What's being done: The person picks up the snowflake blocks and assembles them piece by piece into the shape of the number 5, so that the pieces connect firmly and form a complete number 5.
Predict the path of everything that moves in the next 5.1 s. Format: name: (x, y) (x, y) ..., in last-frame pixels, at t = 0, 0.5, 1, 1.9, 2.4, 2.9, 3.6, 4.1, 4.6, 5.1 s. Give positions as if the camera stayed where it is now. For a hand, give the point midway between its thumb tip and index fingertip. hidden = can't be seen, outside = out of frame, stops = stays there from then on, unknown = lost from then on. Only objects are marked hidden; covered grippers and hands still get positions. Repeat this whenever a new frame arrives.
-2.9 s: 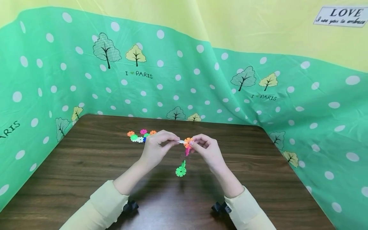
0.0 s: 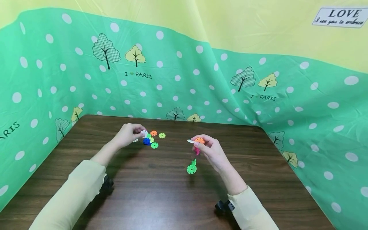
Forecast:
multicolored snowflake block assembly: (197, 152) (196, 152) (192, 153) (189, 155) (189, 156) (192, 154) (195, 156) (202, 155) stops
white snowflake block: (144, 134) (156, 130) (171, 139) (174, 144) (177, 146) (178, 143) (182, 148) (189, 146) stops
left hand: (150, 134) (163, 128) (178, 137) (182, 142) (184, 144) (182, 141) (185, 146) (163, 134) (145, 135) (140, 139)
right hand: (198, 143) (197, 143) (193, 144) (190, 146) (190, 148) (192, 145) (189, 148) (196, 146) stops

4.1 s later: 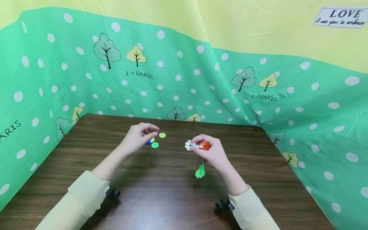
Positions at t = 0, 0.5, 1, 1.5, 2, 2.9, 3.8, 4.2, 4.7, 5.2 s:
green snowflake block: (134, 137) (134, 137) (135, 137) (136, 135) (146, 131) (173, 140) (177, 146) (177, 147) (179, 146) (180, 146)
left hand: (163, 133) (146, 134) (140, 138) (142, 136) (154, 132) (180, 142) (183, 148) stops

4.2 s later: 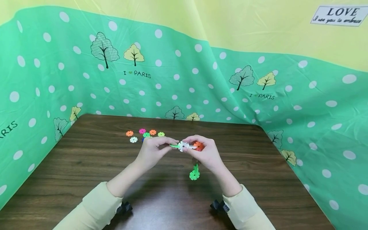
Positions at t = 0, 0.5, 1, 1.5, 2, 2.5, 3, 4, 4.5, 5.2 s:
multicolored snowflake block assembly: (197, 155) (198, 154) (198, 155) (198, 154) (198, 154) (200, 156) (205, 155) stops
white snowflake block: (183, 146) (184, 145) (185, 146) (185, 145) (184, 145) (187, 147) (193, 144) (194, 145) (198, 144) (198, 143)
green snowflake block: (175, 146) (177, 145) (178, 146) (179, 145) (178, 144) (180, 146) (186, 143) stops
white snowflake block: (133, 139) (133, 139) (133, 139) (133, 139) (133, 139) (133, 139) (133, 140) (133, 140) (137, 137) (156, 135)
left hand: (182, 147) (180, 145) (181, 147) (182, 145) (181, 145) (183, 146) (155, 133) (139, 140) (143, 136) (161, 133)
right hand: (189, 147) (190, 146) (190, 145) (191, 144) (190, 146) (191, 149) (197, 145) stops

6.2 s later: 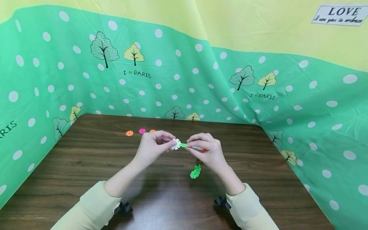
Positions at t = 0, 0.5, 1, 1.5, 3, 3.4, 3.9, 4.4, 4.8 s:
multicolored snowflake block assembly: (200, 157) (200, 158) (200, 157) (199, 158) (190, 160) (191, 161) stops
green snowflake block: (183, 145) (183, 147) (183, 147) (187, 143) (195, 143) stops
white snowflake block: (175, 144) (177, 146) (178, 146) (180, 140) (194, 138) (196, 136) (198, 136) (196, 137) (195, 138)
left hand: (181, 142) (182, 143) (182, 143) (184, 142) (159, 135) (156, 141) (160, 144) stops
right hand: (193, 148) (192, 150) (191, 150) (194, 147) (202, 139) stops

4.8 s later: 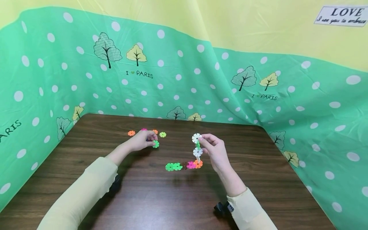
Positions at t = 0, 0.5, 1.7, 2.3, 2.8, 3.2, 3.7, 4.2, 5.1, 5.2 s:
multicolored snowflake block assembly: (193, 163) (191, 163) (184, 166) (185, 167) (184, 166) (186, 163) (191, 162) (194, 160) stops
white snowflake block: (198, 152) (196, 151) (189, 154) (190, 155) (190, 154) (193, 152) (198, 150) stops
green snowflake block: (198, 145) (196, 144) (189, 146) (190, 146) (193, 146) (196, 145) (199, 145) hidden hidden hidden
white snowflake block: (197, 138) (195, 137) (188, 139) (188, 139) (190, 139) (194, 137) (199, 136) stops
green snowflake block: (156, 144) (166, 137) (181, 139) (182, 140) (183, 140) (185, 138) (191, 136) stops
left hand: (161, 144) (172, 137) (184, 141) (186, 142) (187, 141) (179, 134) (159, 130) (153, 137) stops
right hand: (204, 139) (202, 139) (195, 140) (195, 140) (190, 139) (194, 139) (199, 136) stops

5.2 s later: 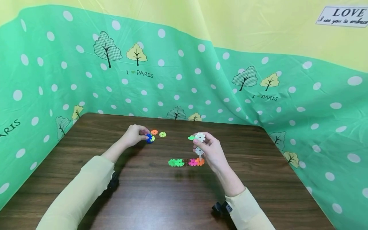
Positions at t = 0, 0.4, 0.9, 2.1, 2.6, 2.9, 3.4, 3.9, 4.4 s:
multicolored snowflake block assembly: (194, 160) (193, 159) (190, 158) (186, 160) (185, 158) (189, 160) (192, 164) stops
green snowflake block: (192, 137) (192, 137) (189, 137) (185, 139) (186, 140) (189, 140) (192, 144) (196, 144) (198, 143)
blue snowflake block: (149, 137) (155, 132) (168, 134) (179, 140) (180, 140) (182, 140) (186, 144) (188, 142) (189, 141)
left hand: (154, 136) (160, 132) (174, 133) (185, 138) (187, 139) (187, 139) (189, 142) (174, 132) (155, 131)

